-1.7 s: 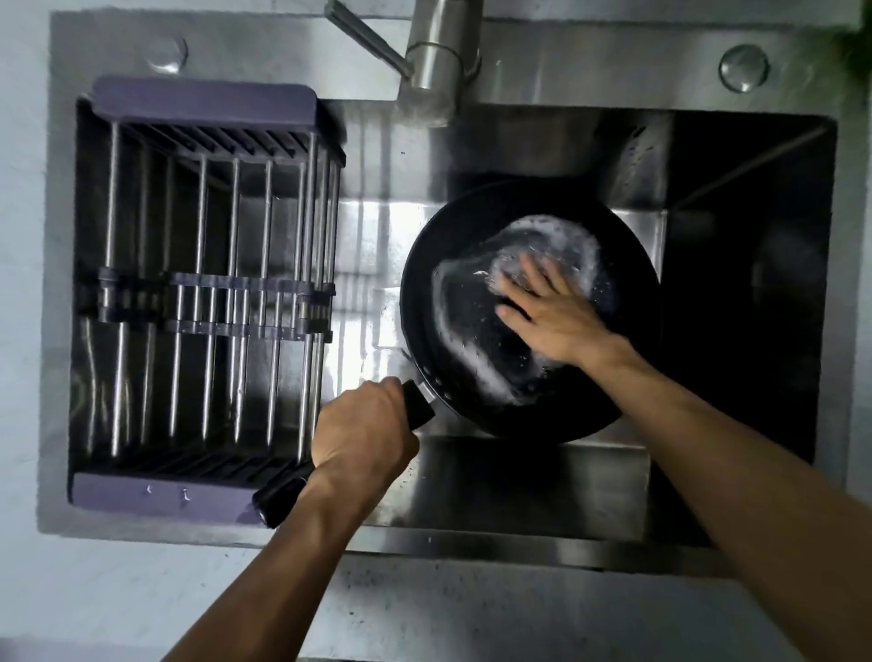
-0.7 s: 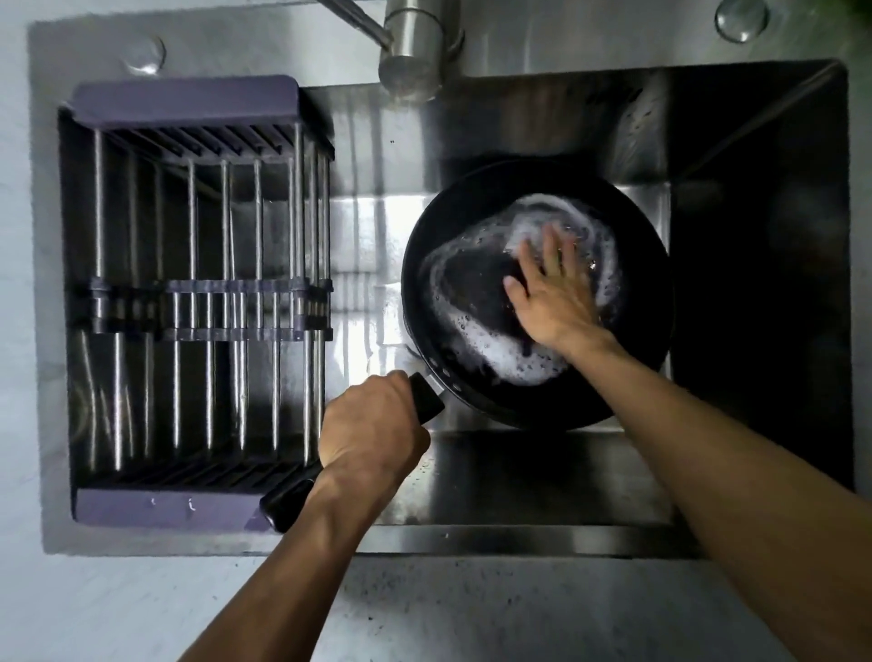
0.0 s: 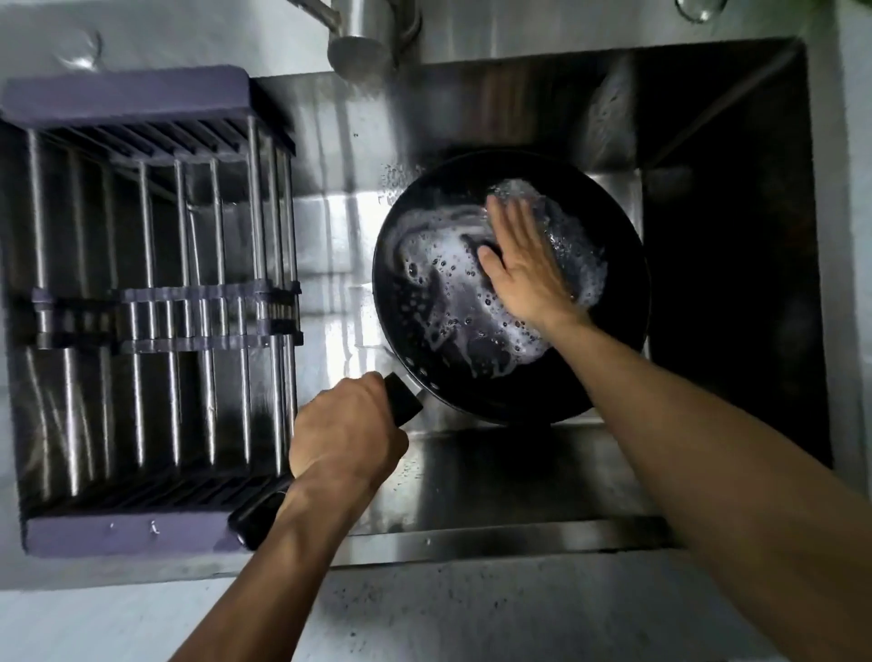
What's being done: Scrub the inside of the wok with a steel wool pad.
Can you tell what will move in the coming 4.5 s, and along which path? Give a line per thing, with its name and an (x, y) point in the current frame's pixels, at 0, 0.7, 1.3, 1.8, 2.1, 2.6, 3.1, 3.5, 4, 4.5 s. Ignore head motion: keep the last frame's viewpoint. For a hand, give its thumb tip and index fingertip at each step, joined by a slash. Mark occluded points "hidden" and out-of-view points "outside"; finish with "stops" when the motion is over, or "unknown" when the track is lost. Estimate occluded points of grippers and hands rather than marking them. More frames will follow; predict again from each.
steel wool pad: (515, 205) (546, 192) (587, 289) (530, 344) (505, 357) (431, 334) (522, 269) (508, 319) (511, 255) (418, 293)
right hand: (473, 244)/(488, 193) (511, 266)/(512, 220) (524, 347)/(533, 312) (503, 374)/(503, 366) (502, 402)/(491, 366) (436, 368)/(429, 339) (475, 329)/(476, 298) (453, 352)/(452, 323) (476, 292)/(472, 263) (418, 293)/(411, 261)

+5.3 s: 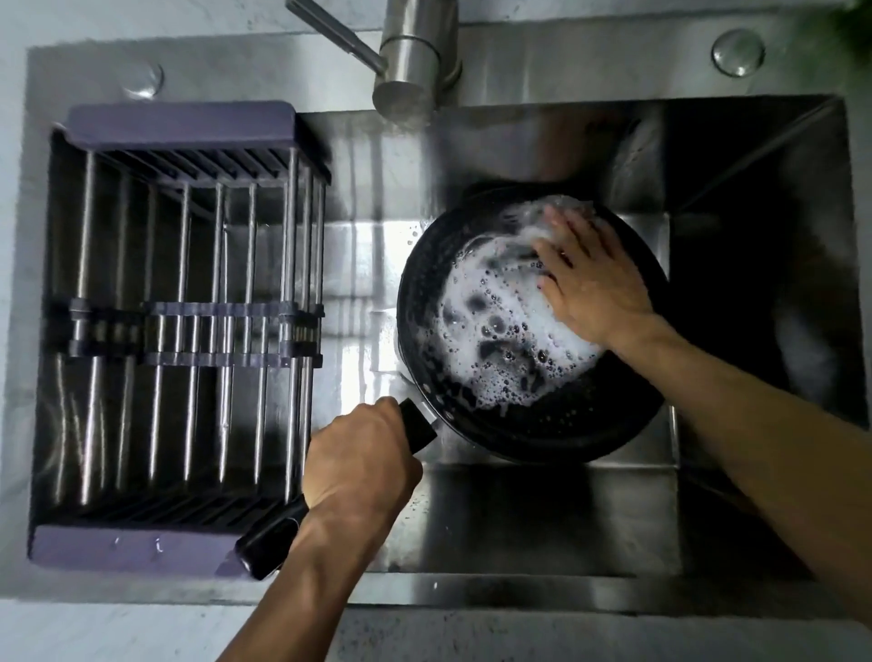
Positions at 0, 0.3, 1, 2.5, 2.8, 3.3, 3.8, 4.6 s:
steel wool pad: (561, 222) (587, 272) (545, 359) (483, 300) (503, 246) (559, 290) (619, 353) (527, 280)
right hand: (537, 295)/(543, 251) (570, 296)/(600, 240) (502, 403)/(490, 365) (452, 322)/(441, 302) (484, 295)/(485, 259) (524, 325)/(538, 287) (546, 406)/(546, 393) (472, 334)/(474, 300)

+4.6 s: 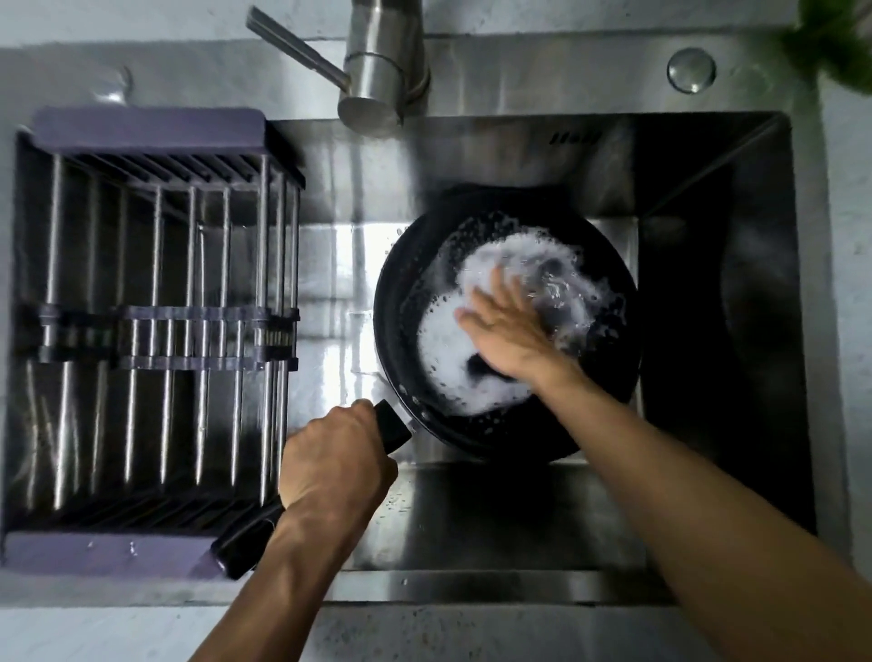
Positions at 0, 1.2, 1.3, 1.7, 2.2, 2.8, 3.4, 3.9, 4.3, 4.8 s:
steel wool pad: (501, 284) (453, 237) (545, 230) (401, 297) (500, 383) (477, 278) (558, 394) (555, 423) (471, 347) (485, 286)
right hand: (448, 336)/(450, 303) (430, 269)/(446, 222) (508, 277)/(523, 234) (384, 347)/(387, 309) (457, 412)/(449, 381) (471, 321)/(465, 296) (499, 435)/(492, 414) (532, 442)/(526, 432) (458, 388)/(438, 368) (474, 329)/(463, 293)

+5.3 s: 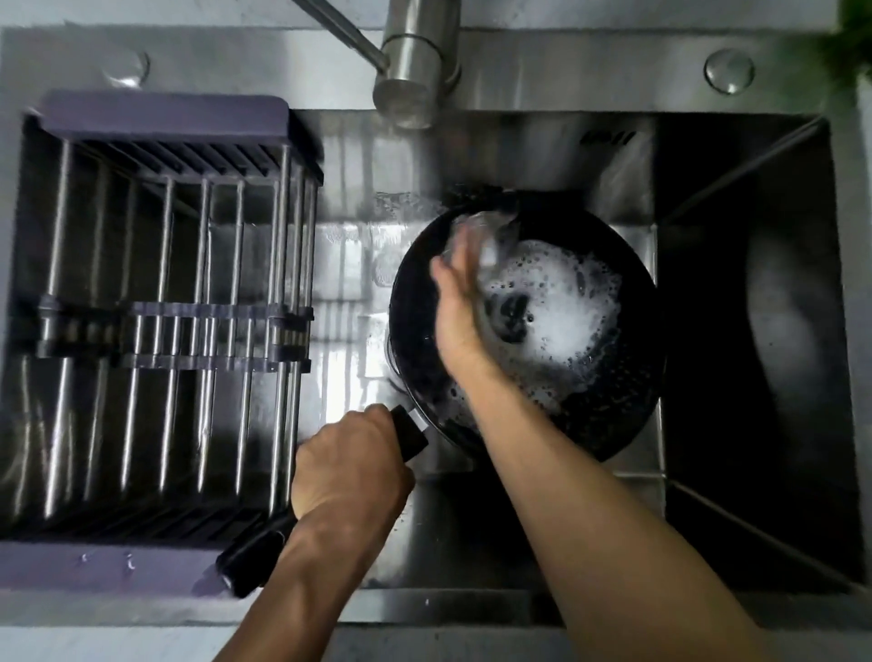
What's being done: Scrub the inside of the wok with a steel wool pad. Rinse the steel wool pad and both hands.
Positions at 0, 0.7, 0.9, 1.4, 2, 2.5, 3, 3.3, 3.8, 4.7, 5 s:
steel wool pad: (482, 242) (592, 281) (568, 225) (542, 427) (469, 362) (467, 241) (436, 367) (510, 340) (604, 333) (729, 257) (707, 267)
steel faucet lever: (341, 31) (341, 31) (341, 31) (341, 31) (341, 31) (341, 31) (341, 31) (341, 31) (345, 57) stops
left hand: (385, 456)/(379, 426) (385, 454)/(380, 427) (386, 451)/(379, 424) (382, 450)/(376, 421) (385, 451)/(376, 423) (387, 454)/(378, 423) (381, 452)/(379, 423) (413, 480)/(387, 432) (350, 70)/(321, 53) (746, 185)/(743, 177) (722, 208)/(759, 196)
right hand: (420, 257)/(454, 228) (542, 318)/(550, 290) (574, 297)/(578, 261) (537, 446)/(523, 425) (455, 410)/(444, 377) (445, 276)/(455, 235) (436, 407)/(422, 381) (526, 360)/(510, 302) (615, 318)/(617, 274) (727, 204)/(714, 191) (734, 163)/(713, 147)

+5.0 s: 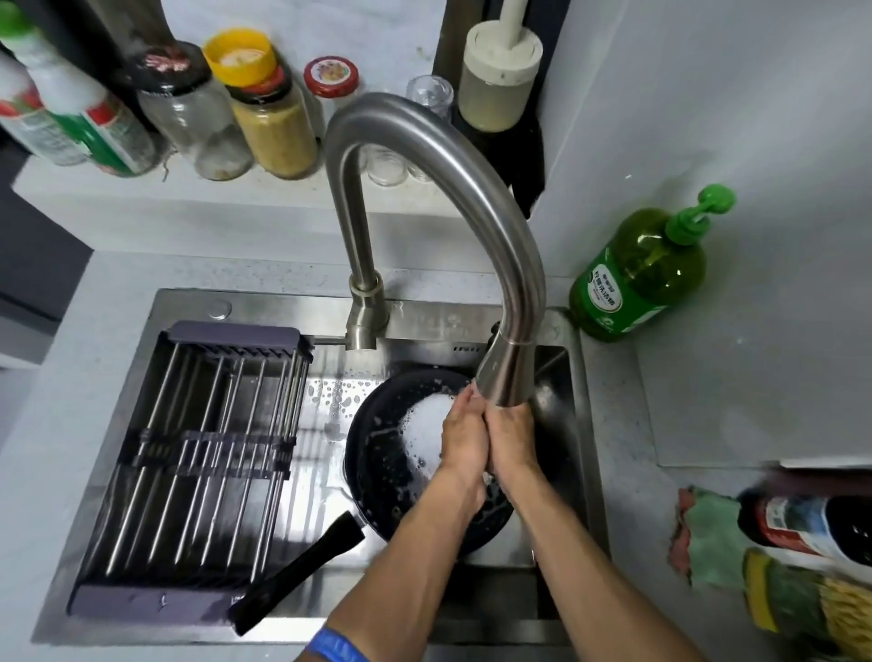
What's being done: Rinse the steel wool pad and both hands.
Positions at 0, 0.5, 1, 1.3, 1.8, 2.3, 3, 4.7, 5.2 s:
steel wool pad: (478, 429) (464, 434) (447, 454) (446, 455) (446, 457) (446, 459) hidden (606, 422) (606, 422)
steel faucet with pull-out spray head: (508, 369) (484, 388) (451, 405) stops
left hand: (478, 406)/(497, 400) (457, 414)/(471, 420) (439, 431)/(450, 429) (429, 414)/(443, 412) (431, 423)/(459, 425) (436, 457)/(434, 444) (443, 432)/(466, 437) (433, 444)/(435, 444) unknown
right hand: (474, 392)/(471, 383) (501, 375)/(471, 367) (446, 438)/(438, 429) (433, 420)/(420, 426) (436, 427)/(417, 425) (447, 436)/(433, 434) (446, 440)/(449, 422) (427, 430)/(418, 436) unknown

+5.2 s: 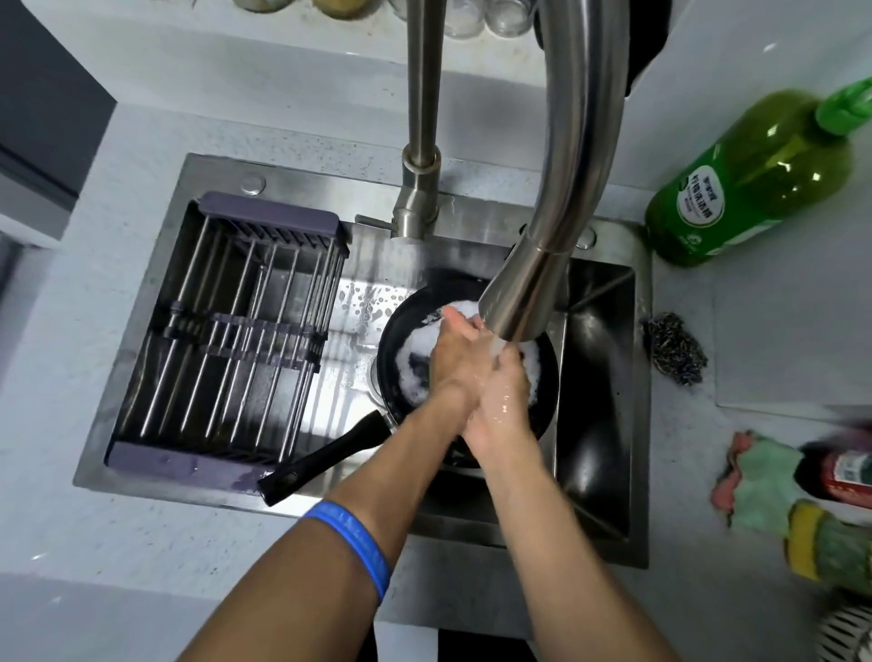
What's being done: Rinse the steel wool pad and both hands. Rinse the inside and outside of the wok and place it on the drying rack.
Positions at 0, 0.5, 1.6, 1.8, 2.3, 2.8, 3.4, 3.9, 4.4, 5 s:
black wok with long handle: (466, 371) (468, 372) (463, 374) (462, 374) (464, 373) (464, 374) (471, 379) (486, 385) (469, 373) (458, 374)
steel faucet with pull-out spray head: (525, 289) (525, 289) (457, 329) (447, 334) (498, 389) (554, 345) (523, 300) (527, 307) (512, 292) (551, 278)

